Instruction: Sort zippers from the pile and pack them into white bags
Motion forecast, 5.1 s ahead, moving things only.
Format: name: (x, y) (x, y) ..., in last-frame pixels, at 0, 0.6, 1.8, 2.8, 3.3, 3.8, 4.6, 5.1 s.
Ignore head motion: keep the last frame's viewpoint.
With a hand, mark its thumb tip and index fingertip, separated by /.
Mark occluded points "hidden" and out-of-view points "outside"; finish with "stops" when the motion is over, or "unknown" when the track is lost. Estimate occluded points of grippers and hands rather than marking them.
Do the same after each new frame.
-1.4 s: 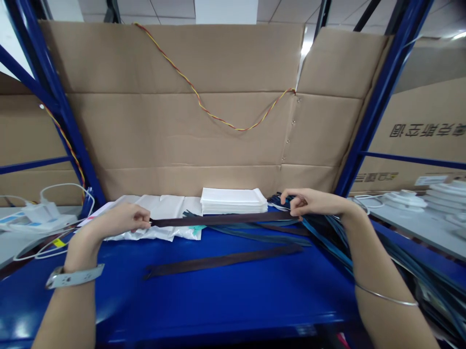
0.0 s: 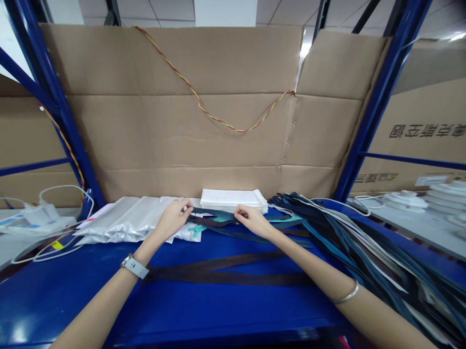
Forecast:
dark teal zipper: (248, 218) (263, 230) (183, 236) (171, 232) (222, 221) (226, 258) stops
dark brown zipper: (246, 223) (246, 223) (246, 223) (246, 223) (246, 223) (246, 223) (260, 223) (265, 226)
left hand: (192, 209)/(193, 213) (219, 222)/(217, 232) (135, 197)/(126, 195) (220, 230)/(217, 231) unknown
right hand: (237, 215)/(236, 219) (220, 233)/(220, 238) (252, 227)/(253, 230) (238, 229)/(235, 220) (301, 209)/(301, 204) (272, 224)/(268, 219) (229, 219)/(227, 215) (218, 226)/(217, 232)

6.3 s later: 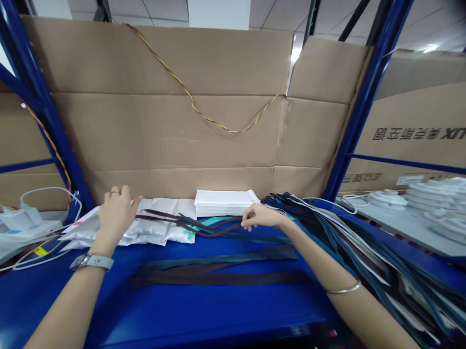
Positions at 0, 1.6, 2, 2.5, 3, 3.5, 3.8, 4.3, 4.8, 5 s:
dark brown zipper: (191, 225) (214, 221) (218, 256) (215, 271) stops
dark teal zipper: (240, 238) (240, 238) (240, 238) (235, 235) (242, 226) (242, 227) (255, 235) (190, 204) (179, 231) (175, 235)
right hand: (243, 226)/(245, 229) (287, 209)/(285, 205) (297, 246)/(296, 244) (232, 232)/(231, 226) (222, 216)/(224, 223) (226, 216)/(226, 215) (205, 228)/(206, 236) (240, 214)/(241, 216) (236, 222)/(237, 227) (226, 227)/(223, 229)

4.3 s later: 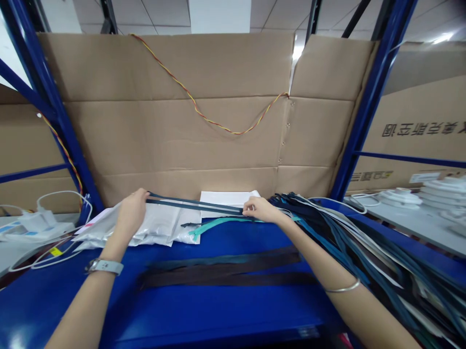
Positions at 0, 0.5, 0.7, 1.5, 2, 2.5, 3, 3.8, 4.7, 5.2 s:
dark teal zipper: (195, 205) (185, 231) (181, 235) (212, 207) (221, 263) stops
mint green zipper: (240, 219) (240, 219) (240, 219) (240, 219) (240, 219) (245, 220) (249, 221) (249, 220) (202, 212) (211, 204)
left hand: (149, 195)/(148, 199) (147, 197)/(145, 193) (203, 219)/(202, 226) (161, 212)/(153, 218) (146, 272)/(133, 276) (194, 236)/(202, 233) (202, 232)/(200, 236) (201, 223)/(196, 232) (159, 203)/(153, 213) (152, 200)/(147, 209)
right hand: (244, 214)/(245, 217) (241, 222)/(242, 227) (231, 227)/(227, 230) (267, 204)/(260, 195) (297, 240)/(290, 241) (218, 232)/(209, 230) (211, 232)/(212, 234) (201, 233)/(202, 234) (249, 216)/(250, 218) (275, 206)/(275, 208)

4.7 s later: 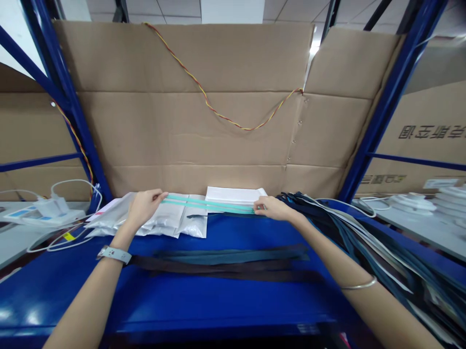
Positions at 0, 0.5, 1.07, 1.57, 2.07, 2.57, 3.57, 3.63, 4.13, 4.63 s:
mint green zipper: (210, 206) (219, 198) (198, 259) (198, 255) (199, 260) (201, 259) (202, 255) (202, 255) (255, 189) (240, 254)
left hand: (168, 194)/(162, 203) (161, 191)/(157, 199) (159, 188)/(155, 189) (166, 187)/(165, 186) (226, 233)/(226, 231) (229, 234)/(229, 228) (230, 227)/(223, 237) (229, 226)/(222, 236) (183, 218)/(173, 228) (167, 234)/(154, 244)
right hand: (256, 212)/(256, 213) (283, 203)/(283, 205) (225, 244)/(223, 247) (237, 238)/(238, 242) (230, 225)/(226, 230) (231, 225)/(230, 231) (233, 221)/(236, 230) (233, 221)/(236, 230) (322, 167)/(322, 170) (307, 218)/(316, 222)

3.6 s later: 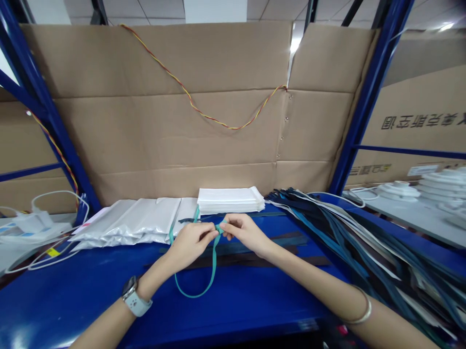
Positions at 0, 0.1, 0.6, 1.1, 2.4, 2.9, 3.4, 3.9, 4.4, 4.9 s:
mint green zipper: (189, 264) (189, 264) (239, 191) (227, 259) stops
dark teal zipper: (249, 215) (249, 215) (249, 215) (249, 215) (252, 220) (252, 222) (253, 223) (253, 223) (199, 205) (189, 218)
left hand: (218, 232)/(212, 242) (217, 231)/(211, 241) (169, 226)/(159, 237) (154, 244)/(140, 256) (210, 221)/(208, 237) (210, 221)/(206, 235) (210, 221)/(206, 235) (213, 229)/(208, 234) (151, 197)/(148, 202) (135, 203)/(125, 207)
right hand: (220, 225)/(224, 234) (220, 225)/(224, 234) (306, 164)/(307, 167) (295, 216)/(305, 219) (219, 226)/(218, 227) (218, 226)/(217, 230) (212, 235)/(213, 240) (213, 234)/(215, 239) (251, 215)/(252, 218) (250, 222)/(250, 225)

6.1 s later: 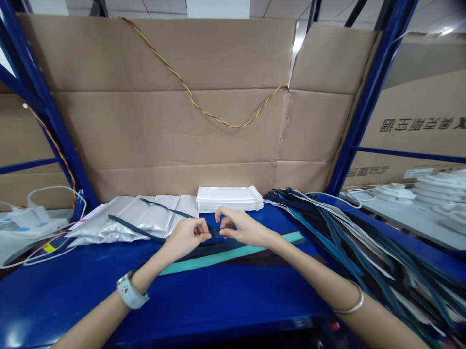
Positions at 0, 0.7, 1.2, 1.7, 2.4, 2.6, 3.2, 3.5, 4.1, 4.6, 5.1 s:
dark teal zipper: (169, 224) (220, 241) (226, 251) stops
navy blue zipper: hidden hidden hidden hidden (308, 210) (277, 204) (265, 220) (265, 222) (262, 233) (263, 233) (184, 202)
left hand: (210, 234)/(207, 237) (137, 253)/(129, 262) (164, 220)/(163, 223) (189, 216)/(188, 221) (196, 216)/(194, 226) (200, 216)/(194, 228) (195, 206)/(197, 219) (195, 206)/(197, 220) (214, 225)/(210, 240) (207, 221)/(200, 235) (120, 191)/(115, 200)
right hand: (223, 233)/(218, 225) (297, 225)/(293, 224) (299, 203)/(298, 197) (291, 201)/(291, 201) (275, 184)/(273, 187) (246, 193)/(247, 196) (229, 212)/(232, 215) (229, 214)/(231, 217) (209, 240)/(208, 246) (215, 235)/(216, 243) (253, 207)/(254, 215)

